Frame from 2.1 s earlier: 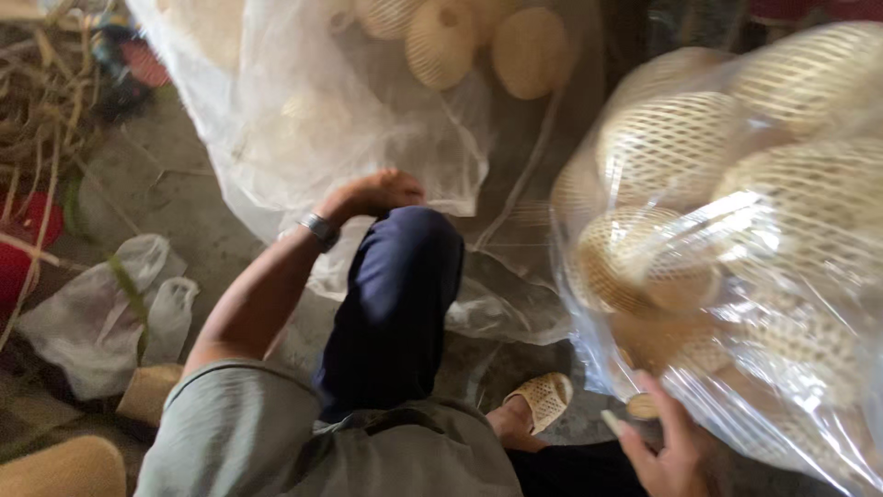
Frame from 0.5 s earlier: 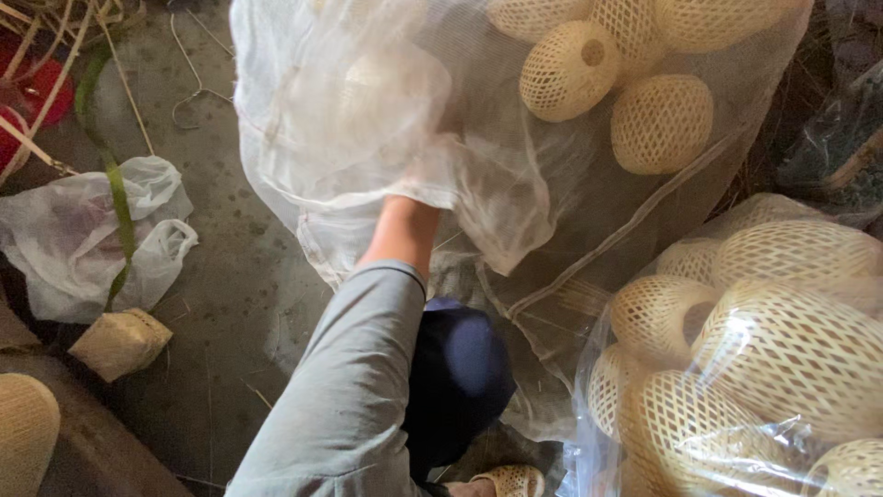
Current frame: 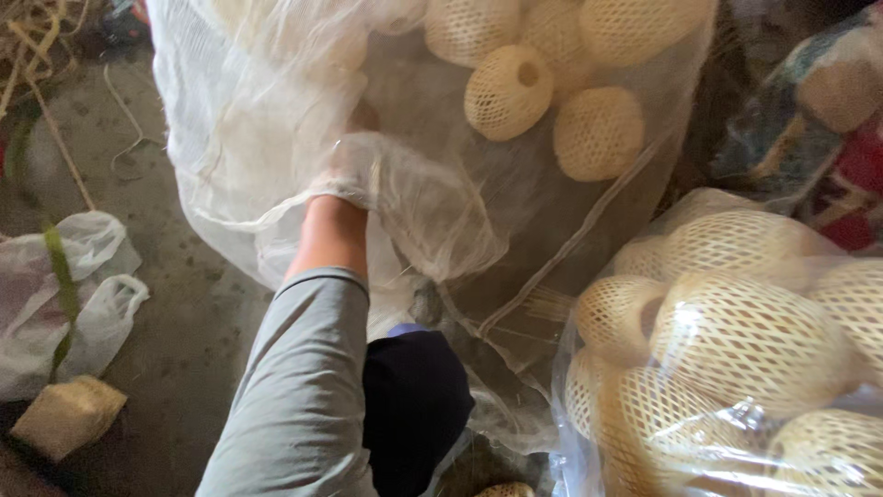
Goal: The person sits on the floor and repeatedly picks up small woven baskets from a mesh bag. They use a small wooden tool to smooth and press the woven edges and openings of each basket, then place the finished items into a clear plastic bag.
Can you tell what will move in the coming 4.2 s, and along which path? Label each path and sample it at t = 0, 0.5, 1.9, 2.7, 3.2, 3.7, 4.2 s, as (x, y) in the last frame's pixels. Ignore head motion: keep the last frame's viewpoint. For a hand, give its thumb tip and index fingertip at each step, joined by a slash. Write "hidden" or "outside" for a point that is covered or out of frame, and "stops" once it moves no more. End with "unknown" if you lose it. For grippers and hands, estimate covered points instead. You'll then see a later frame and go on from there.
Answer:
egg-shaped woven bamboo basket: (312, 104) (304, 139) outside outside outside outside outside
left hand: (382, 125)/(367, 110) (409, 141)/(392, 124) outside outside outside outside outside

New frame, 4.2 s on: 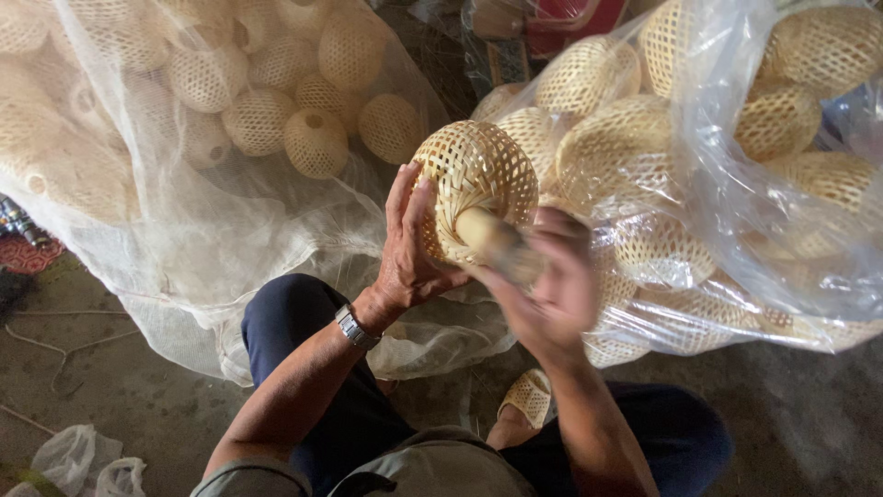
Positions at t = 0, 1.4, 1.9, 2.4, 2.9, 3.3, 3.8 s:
egg-shaped woven bamboo basket: (475, 191) (477, 196) (459, 187) (438, 178) (425, 173) (421, 180) (420, 182)
cylindrical wooden tool with metal ring: (497, 243) (531, 293) (531, 262) (499, 258) (490, 260) (487, 268) (491, 277)
left hand: (482, 278)/(426, 182) (458, 269)/(394, 176) (439, 233)/(395, 160) (419, 221)/(377, 165) (419, 240)/(352, 165) (405, 241)/(350, 175) (403, 235)/(349, 166)
right hand: (495, 268)/(539, 230) (522, 261)/(548, 186) (499, 233)/(528, 164) (448, 269)/(477, 219) (432, 272)/(471, 224) (437, 276)/(463, 238) (439, 280)/(457, 230)

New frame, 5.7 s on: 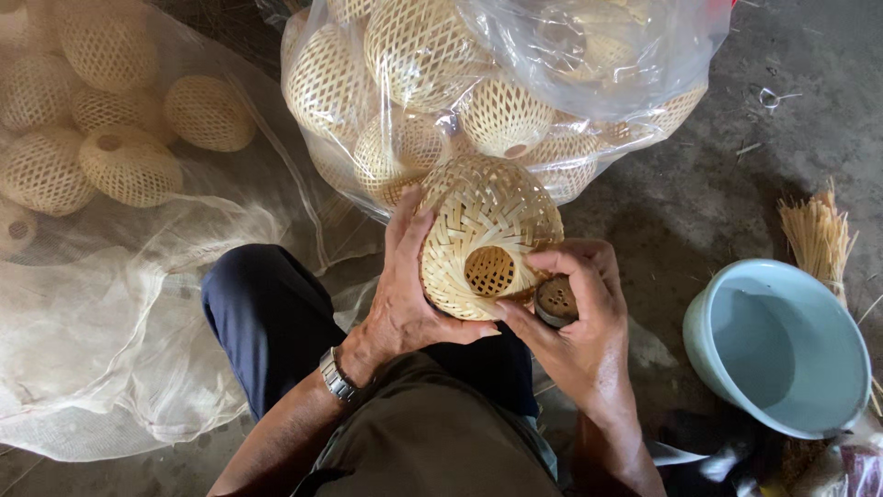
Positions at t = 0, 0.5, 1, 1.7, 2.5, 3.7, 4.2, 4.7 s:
cylindrical wooden tool with metal ring: (559, 301) (562, 310) (561, 319) (569, 305) (578, 299) (568, 295) (565, 297) (579, 293)
left hand: (488, 333)/(427, 210) (490, 337)/(436, 211) (490, 348)/(449, 207) (497, 343)/(463, 209) (493, 347)/(467, 208) (467, 358)/(477, 213) (486, 343)/(479, 207) (473, 344)/(476, 209)
right hand: (499, 307)/(534, 260) (502, 315)/(539, 264) (504, 329)/(535, 275) (508, 318)/(548, 260) (513, 322)/(551, 258) (512, 327)/(542, 259) (511, 322)/(542, 268) (514, 319)/(547, 253)

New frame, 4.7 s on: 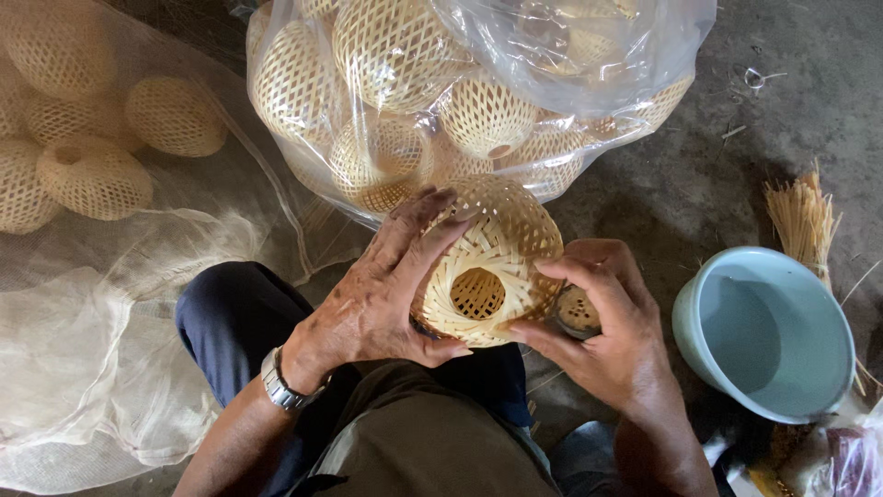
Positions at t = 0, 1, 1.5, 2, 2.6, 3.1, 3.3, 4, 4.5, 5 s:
cylindrical wooden tool with metal ring: (577, 311) (557, 306) (557, 306) (562, 308) (548, 304) (568, 305) (564, 301) (549, 323) (584, 292) (564, 309)
left hand: (465, 364)/(465, 223) (476, 358)/(471, 220) (481, 356)/(473, 218) (454, 366)/(481, 225) (473, 352)/(484, 220) (480, 368)/(480, 213) (483, 360)/(481, 217) (474, 342)/(467, 207) (470, 364)/(469, 210) (482, 346)/(463, 199)
right hand: (507, 337)/(542, 268) (508, 338)/(537, 273) (510, 335)/(538, 273) (503, 336)/(531, 269) (502, 340)/(532, 270) (507, 335)/(542, 265) (509, 337)/(538, 261) (497, 342)/(523, 298) (523, 329)/(553, 227) (506, 332)/(542, 265)

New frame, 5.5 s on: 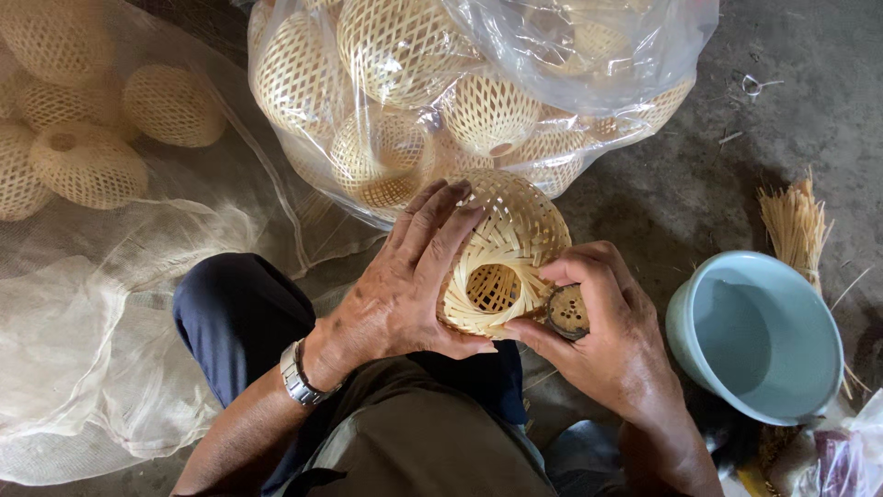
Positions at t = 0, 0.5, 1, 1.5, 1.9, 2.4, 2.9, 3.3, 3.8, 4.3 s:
left hand: (490, 348)/(475, 203) (489, 355)/(479, 208) (485, 352)/(483, 210) (495, 361)/(483, 202) (496, 347)/(492, 204) (496, 348)/(496, 204) (489, 377)/(495, 218) (493, 354)/(494, 222) (489, 350)/(489, 216) (486, 384)/(503, 218)
right hand: (509, 329)/(552, 266) (511, 337)/(553, 269) (512, 333)/(545, 273) (512, 333)/(542, 268) (515, 329)/(555, 261) (519, 333)/(557, 278) (513, 335)/(551, 267) (506, 336)/(552, 266) (509, 333)/(548, 281) (515, 339)/(543, 282)

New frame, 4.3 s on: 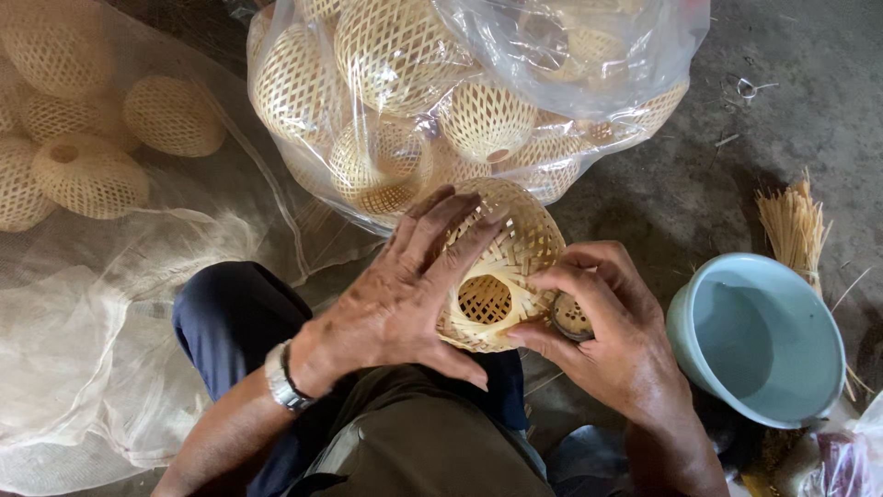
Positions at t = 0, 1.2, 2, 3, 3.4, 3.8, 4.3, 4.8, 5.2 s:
cylindrical wooden tool with metal ring: (574, 313) (562, 329) (588, 325) (571, 320) (579, 313) (573, 312) (574, 324) (569, 318) (566, 318)
left hand: (484, 386)/(496, 221) (504, 353)/(504, 225) (498, 349)/(506, 215) (491, 352)/(509, 228) (503, 361)/(497, 220) (506, 351)/(495, 217) (499, 360)/(509, 232) (498, 359)/(494, 216) (499, 351)/(486, 211)
right hand: (511, 341)/(537, 283) (512, 342)/(543, 293) (509, 340)/(528, 285) (516, 321)/(536, 287) (518, 323)/(543, 274) (513, 320)/(545, 272) stops

